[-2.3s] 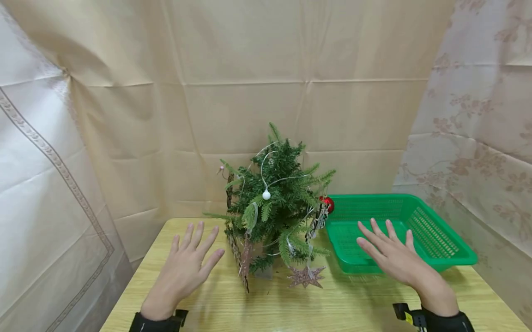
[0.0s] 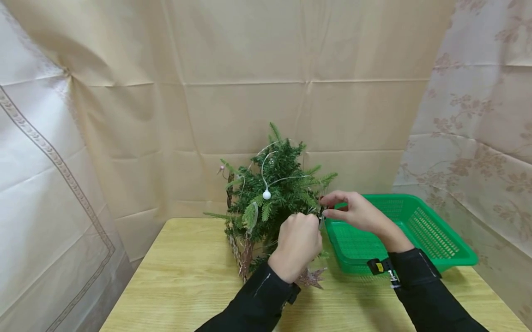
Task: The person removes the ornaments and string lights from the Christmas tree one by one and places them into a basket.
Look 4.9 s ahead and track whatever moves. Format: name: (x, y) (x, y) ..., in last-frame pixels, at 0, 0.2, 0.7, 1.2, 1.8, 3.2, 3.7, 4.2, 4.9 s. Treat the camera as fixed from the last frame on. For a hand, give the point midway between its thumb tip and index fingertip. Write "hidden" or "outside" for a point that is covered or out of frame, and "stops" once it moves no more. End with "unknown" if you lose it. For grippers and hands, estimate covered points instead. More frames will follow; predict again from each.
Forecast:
white Merry Xmas lettering ornament: (322, 217) (322, 214) (327, 213) (343, 207) (335, 195) (341, 199) (340, 206) (342, 207) (344, 212)
left hand: (316, 234) (316, 232) (320, 226) (320, 216) (309, 209) (311, 207) (322, 210) (327, 211) (331, 214)
right hand: (323, 208) (324, 208) (330, 203) (336, 189) (336, 172) (348, 175) (347, 187) stops

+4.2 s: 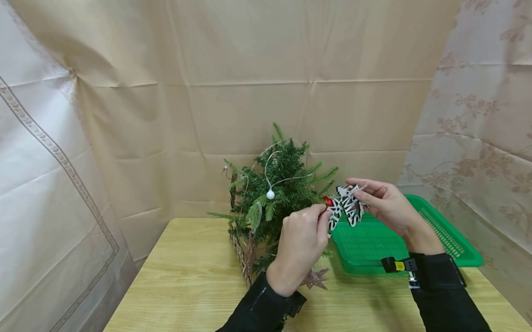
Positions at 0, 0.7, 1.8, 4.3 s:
white Merry Xmas lettering ornament: (346, 207) (348, 212) (375, 200) (399, 244)
left hand: (331, 211) (335, 214) (370, 275) (366, 248)
right hand: (352, 188) (352, 190) (373, 179) (389, 216)

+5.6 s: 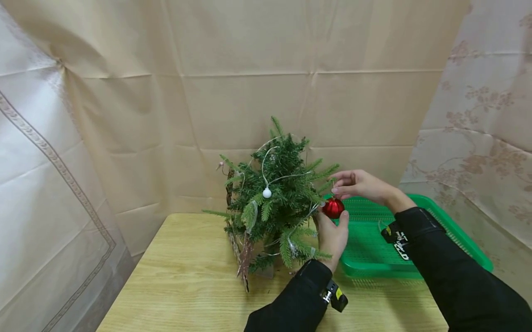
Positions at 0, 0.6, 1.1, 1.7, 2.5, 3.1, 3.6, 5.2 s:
red ball ornament: (333, 207) (337, 203) (338, 198) (339, 200) (337, 207) (339, 212) (357, 205) hidden
left hand: (334, 204) (341, 200) (342, 194) (342, 196) (341, 202) (342, 207) (357, 217) (370, 270)
right hand: (333, 185) (338, 179) (338, 177) (338, 176) (343, 194) (346, 200) (363, 195) unknown

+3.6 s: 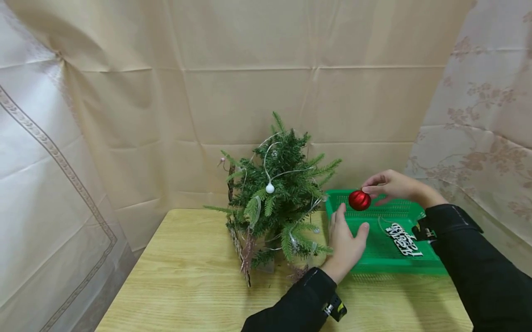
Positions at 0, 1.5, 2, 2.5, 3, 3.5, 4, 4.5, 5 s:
red ball ornament: (359, 200) hidden hidden (420, 255) stops
left hand: (358, 213) (371, 265) (371, 264) (377, 265) (382, 281) (320, 265) (308, 270) (301, 272) (305, 269)

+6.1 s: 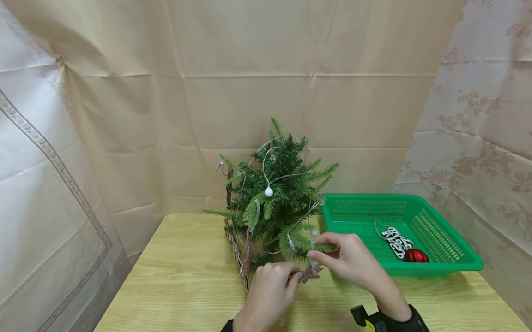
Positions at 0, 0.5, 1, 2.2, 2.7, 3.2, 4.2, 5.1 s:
pink glitter star ornament: (310, 272) (311, 268) (314, 264) (320, 270) (328, 271) (345, 256) (377, 234) (381, 244)
left hand: (303, 272) (302, 271) (304, 268) (314, 273) (318, 274) (336, 265) (359, 273) (359, 266)
right hand: (310, 251) (314, 253) (324, 247) (336, 257) (341, 255) (360, 240) (379, 214) (380, 228)

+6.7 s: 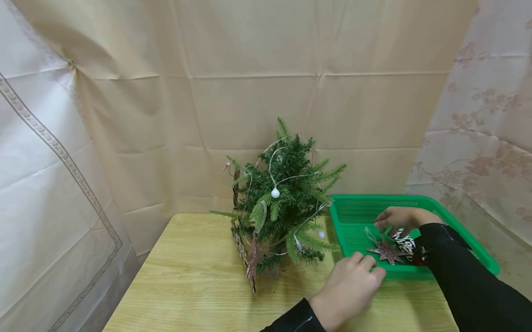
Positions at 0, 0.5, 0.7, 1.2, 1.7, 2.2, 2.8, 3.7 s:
pink glitter star ornament: (254, 258) (254, 258) (254, 258) (254, 258) (254, 258) (252, 253) (252, 251) (241, 248)
left hand: (377, 276) (363, 288) (330, 278) (256, 255) (254, 256) (256, 254) (250, 253) (238, 248)
right hand: (377, 226) (355, 217) (351, 216) (337, 217) (285, 229) (264, 228) (263, 222) (258, 232)

